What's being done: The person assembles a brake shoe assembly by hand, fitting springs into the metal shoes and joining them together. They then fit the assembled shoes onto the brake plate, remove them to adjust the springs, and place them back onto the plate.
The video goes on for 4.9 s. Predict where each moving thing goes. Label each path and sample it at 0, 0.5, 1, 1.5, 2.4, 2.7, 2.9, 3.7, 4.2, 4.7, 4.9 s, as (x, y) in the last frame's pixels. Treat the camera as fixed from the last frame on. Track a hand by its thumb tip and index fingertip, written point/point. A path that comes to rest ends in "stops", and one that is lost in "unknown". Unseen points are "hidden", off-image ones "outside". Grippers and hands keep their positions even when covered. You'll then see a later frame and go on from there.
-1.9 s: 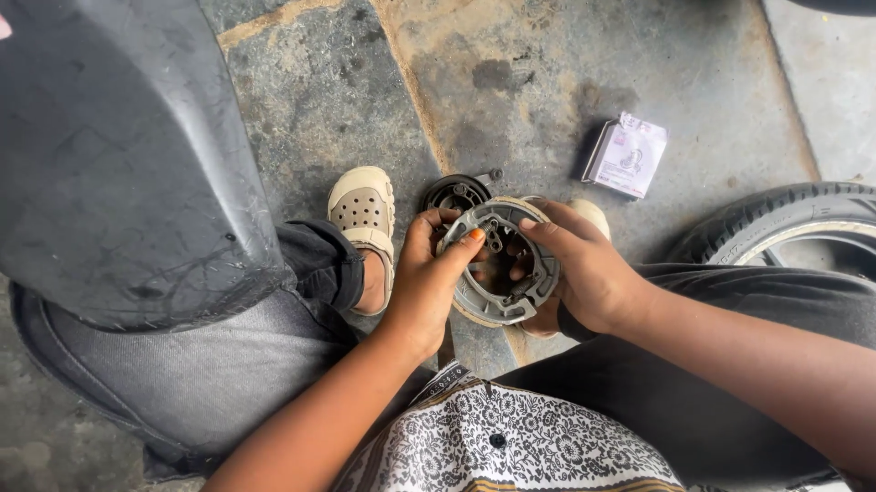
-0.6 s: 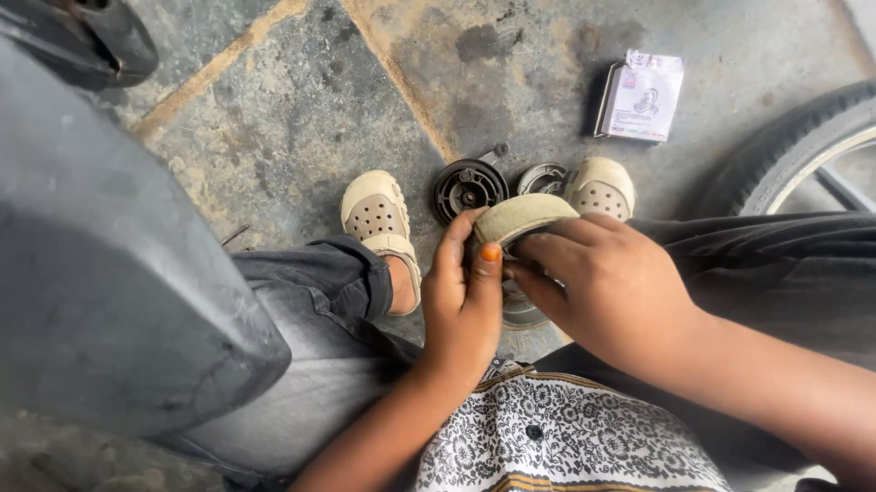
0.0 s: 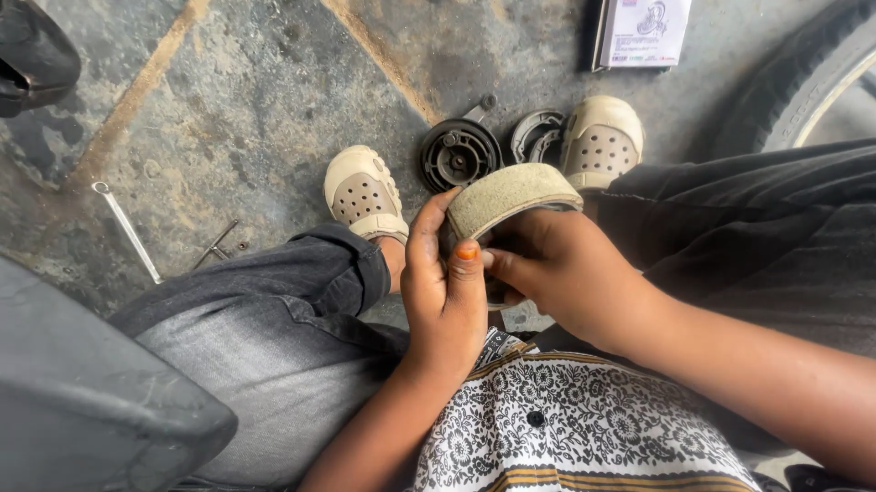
silver brake shoe pair with springs: (512, 223) (510, 214) (506, 209) (499, 212) (517, 222) (519, 238) (519, 249) stops
left hand: (469, 242)/(457, 197) (473, 230)/(456, 191) (459, 226)/(445, 192) (481, 233)/(459, 194) (462, 234)/(469, 202) (470, 238)/(479, 211) (488, 242)/(494, 219) (482, 277)/(472, 237) (480, 263)/(477, 236) (459, 238)/(473, 232) (461, 239)/(477, 231)
right hand: (485, 261)/(476, 253) (490, 246)/(486, 238) (486, 260)/(484, 245) (496, 250)/(494, 231) (502, 255)/(507, 245) (503, 270)/(511, 259) (506, 277)/(511, 263) (511, 272)/(526, 272) (505, 277)/(511, 279) (498, 314)/(472, 275) (512, 314)/(484, 276)

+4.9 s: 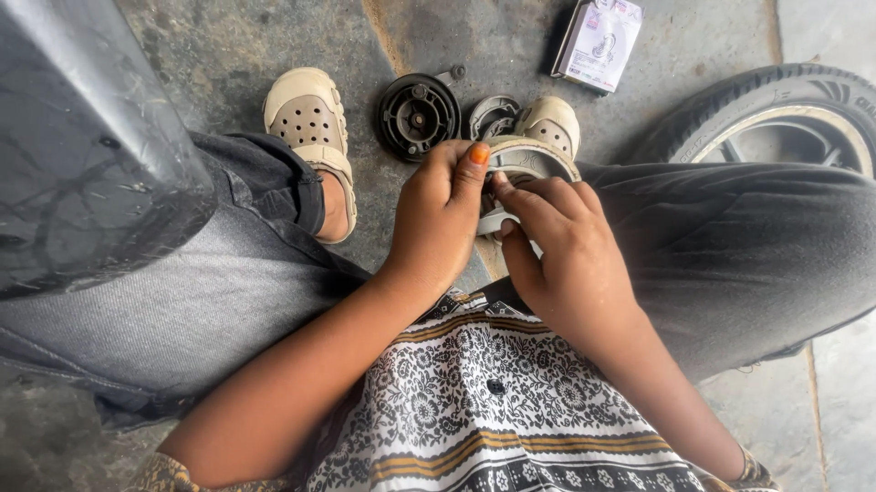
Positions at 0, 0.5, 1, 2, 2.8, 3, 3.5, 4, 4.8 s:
silver brake shoe pair with springs: (527, 175) (539, 229) (526, 206) (542, 193) (538, 199) (537, 200) (542, 208) (556, 192) (551, 199)
left hand: (480, 148)/(482, 158) (523, 166)/(518, 177) (501, 136)/(511, 171) (513, 145)/(516, 141) (527, 162)/(506, 148) (528, 168)/(506, 154) (539, 182)/(522, 164) (551, 171)/(532, 174) (548, 162)/(522, 160)
right hand: (510, 235)/(497, 187) (523, 203)/(526, 150) (525, 179)/(529, 146) (563, 152)/(560, 119) (553, 158)/(565, 127) (554, 158)/(557, 135) (579, 157)/(544, 151) (593, 147)/(564, 129) (589, 161)/(557, 137)

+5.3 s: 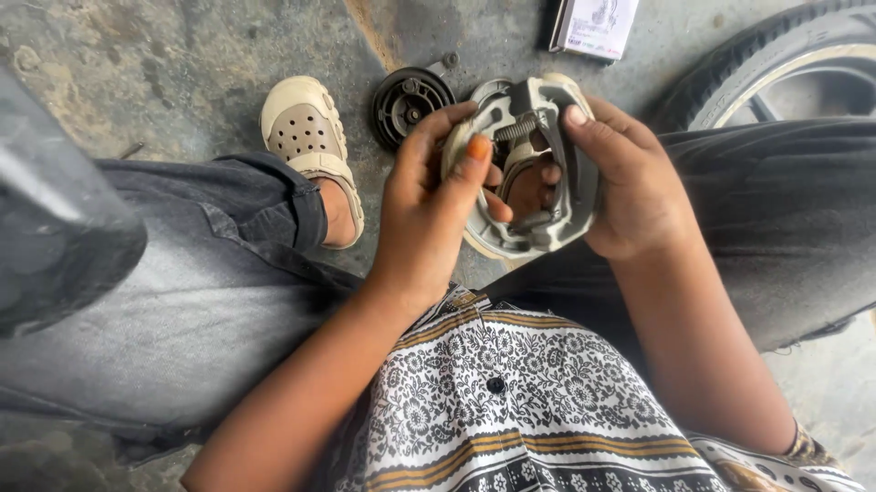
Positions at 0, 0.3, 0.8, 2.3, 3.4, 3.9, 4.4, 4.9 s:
silver brake shoe pair with springs: (520, 167) (490, 153) (427, 107) (423, 113) (423, 127) (424, 128) (428, 102) (425, 92)
left hand: (485, 149)/(480, 113) (462, 123)/(450, 89) (413, 96)/(397, 81) (410, 108)/(397, 86) (405, 109)/(397, 100) (407, 115)/(400, 96) (412, 90)/(396, 84) (401, 78)/(364, 61)
right hand: (572, 117)/(538, 109) (506, 115)/(511, 81) (432, 88)/(448, 62) (429, 99)/(446, 91) (430, 108)/(442, 99) (431, 111)/(444, 97) (452, 83)/(450, 89) (452, 82)/(457, 81)

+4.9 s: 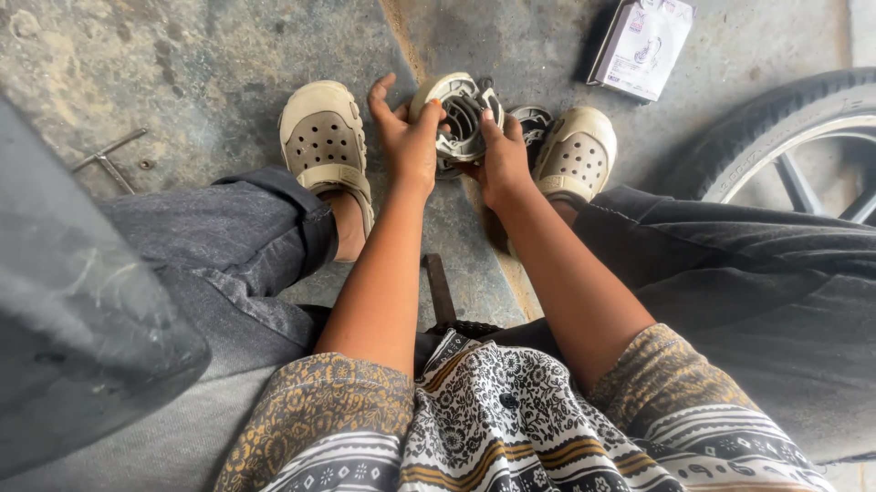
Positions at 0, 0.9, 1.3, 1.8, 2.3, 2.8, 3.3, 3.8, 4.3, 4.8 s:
silver brake shoe pair with springs: (457, 119) (462, 92) (476, 129) (484, 127) (484, 134) (504, 132) (480, 130) (448, 169) (443, 159) (447, 132)
left hand: (435, 104)/(395, 77) (428, 70)/(400, 51) (461, 78)/(439, 44) (424, 110)/(407, 111) (411, 163)/(409, 175) (411, 128)/(394, 127) (422, 122)/(417, 135) (438, 145)/(432, 137) (433, 130)/(422, 132) (441, 109)/(422, 107)
right hand: (489, 113)/(490, 108) (489, 91)/(488, 91) (504, 75)/(495, 68) (518, 98)/(504, 110) (520, 107)/(509, 115) (542, 114)/(521, 121) (514, 109)/(514, 112) (454, 133)/(468, 129) (442, 123)/(460, 118) (453, 98)/(465, 96)

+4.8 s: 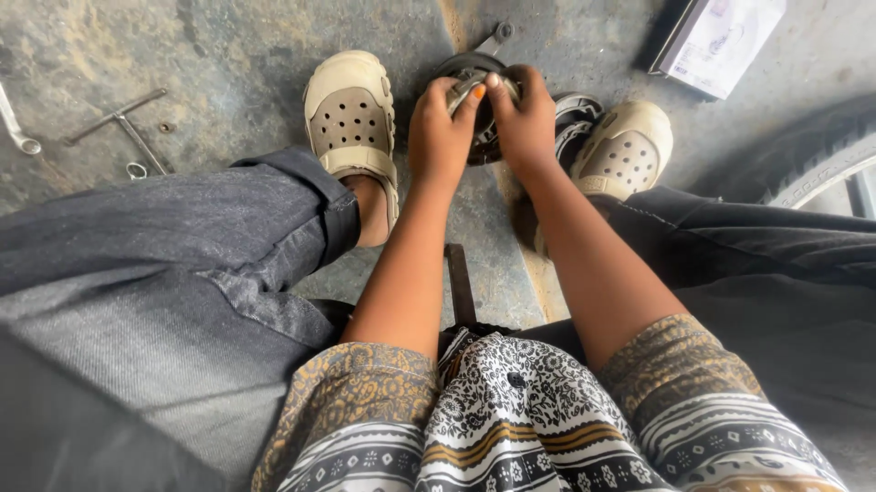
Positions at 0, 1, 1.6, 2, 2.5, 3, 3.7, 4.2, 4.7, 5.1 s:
silver brake shoe pair with springs: (480, 113) (636, 50) (566, 37) (487, 69) (461, 102) (460, 104) (458, 108) (467, 117) (557, 22) (669, 16)
left hand: (476, 88)/(455, 82) outside outside (482, 35)/(464, 32) (450, 85)/(428, 81) (447, 88)/(427, 85) (440, 82)/(428, 88) (447, 88)/(447, 91) outside outside
right hand: (491, 76)/(505, 73) outside outside (519, 14)/(534, 23) (472, 67)/(494, 80) (469, 67)/(489, 79) (466, 67)/(492, 73) (489, 69)/(490, 79) outside outside

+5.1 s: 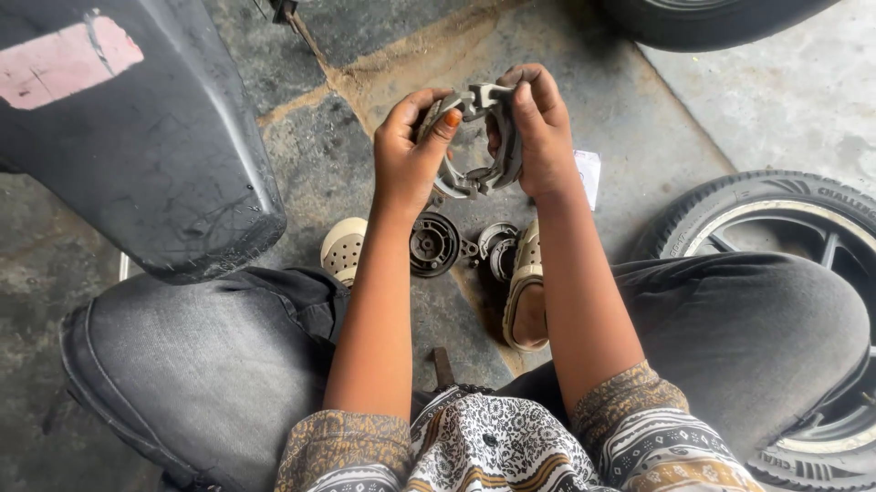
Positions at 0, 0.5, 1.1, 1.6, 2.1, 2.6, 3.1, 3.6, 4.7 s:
silver brake shoe pair with springs: (472, 141) (463, 124) (456, 122) (455, 127) (451, 136) (468, 120) (485, 120) (478, 122) (551, 129)
left hand: (457, 114)/(450, 96) (450, 98)/(433, 82) (443, 95)/(431, 83) (434, 105)/(433, 92) (430, 110)/(429, 94) (425, 89)/(415, 80) (456, 72)/(425, 52) (451, 75)/(419, 54) (516, 138)/(485, 102)
right hand: (521, 86)/(508, 87) (501, 76)/(504, 64) (494, 68)/(486, 60) (503, 63)/(473, 88) (482, 74)/(464, 86) (530, 62)/(503, 65) (567, 64)/(529, 57) (515, 67)/(496, 57) (584, 102)/(628, 65)

